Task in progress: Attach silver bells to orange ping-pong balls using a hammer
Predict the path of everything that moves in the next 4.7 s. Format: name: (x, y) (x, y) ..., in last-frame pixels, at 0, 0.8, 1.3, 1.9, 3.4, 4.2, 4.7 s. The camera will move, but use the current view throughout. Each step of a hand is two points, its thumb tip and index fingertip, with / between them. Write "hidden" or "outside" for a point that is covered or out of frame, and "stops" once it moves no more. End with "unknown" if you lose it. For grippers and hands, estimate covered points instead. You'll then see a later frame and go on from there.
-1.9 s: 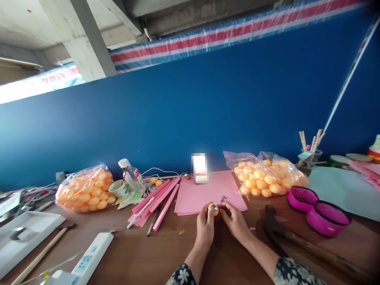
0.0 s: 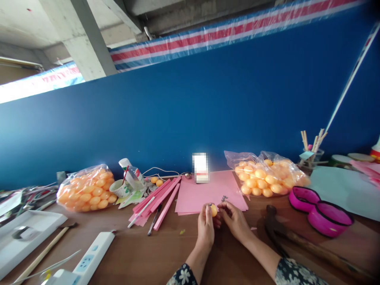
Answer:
small silver bell: (210, 205) (213, 208) (213, 207) (211, 206) (216, 212) (215, 210) (216, 209)
left hand: (208, 205)/(215, 207) (212, 206)/(213, 202) (212, 208)/(211, 200) (215, 208)/(207, 197) (213, 211)/(211, 203) (214, 210)/(212, 202) (219, 212)/(213, 201)
right hand: (221, 208)/(219, 208) (220, 208)/(218, 209) (221, 208)/(219, 209) (221, 207)/(220, 208) (223, 209)/(219, 207) (224, 205)/(221, 202) (228, 203)/(223, 201)

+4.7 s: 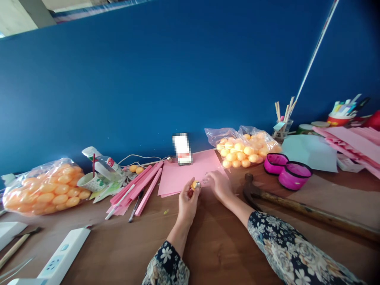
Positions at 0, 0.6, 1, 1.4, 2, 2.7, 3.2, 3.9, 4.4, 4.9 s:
right hand: (210, 178)/(206, 178) (209, 180)/(204, 180) (217, 176)/(210, 172) (212, 179)/(209, 178) (213, 179)/(212, 180) (209, 178)/(205, 178) (204, 182)/(200, 183) stops

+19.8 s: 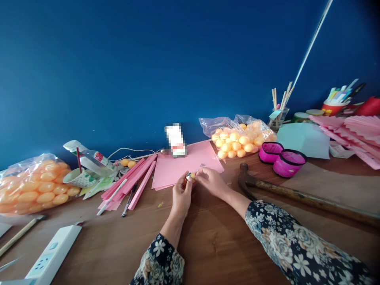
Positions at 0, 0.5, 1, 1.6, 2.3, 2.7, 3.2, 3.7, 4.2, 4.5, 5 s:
small silver bell: (188, 177) (189, 176) (188, 176) (188, 176) (187, 176) hidden hidden hidden (187, 175) (189, 177) (198, 175)
claw hammer with wooden handle: (280, 191) (280, 191) (280, 191) (280, 191) (280, 191) (280, 191) (280, 191) (280, 191) (280, 191) (280, 191) (278, 202)
left hand: (192, 177)/(189, 171) (195, 178)/(190, 171) (193, 178)/(189, 170) (189, 177)/(189, 171) (189, 177)/(188, 170) (189, 177)/(190, 170) (189, 176)/(191, 170) (188, 176)/(190, 171) (187, 177)/(187, 169) (190, 178)/(187, 168) (201, 183)/(195, 169)
right hand: (196, 177)/(197, 177) (196, 176)/(193, 172) (195, 176)/(192, 172) (192, 182)/(191, 175) (192, 184)/(192, 176) (192, 184)/(192, 175) (192, 184)/(192, 175) (192, 186)/(190, 173) (234, 187)/(228, 175) (273, 195)/(261, 180) (265, 200)/(254, 186)

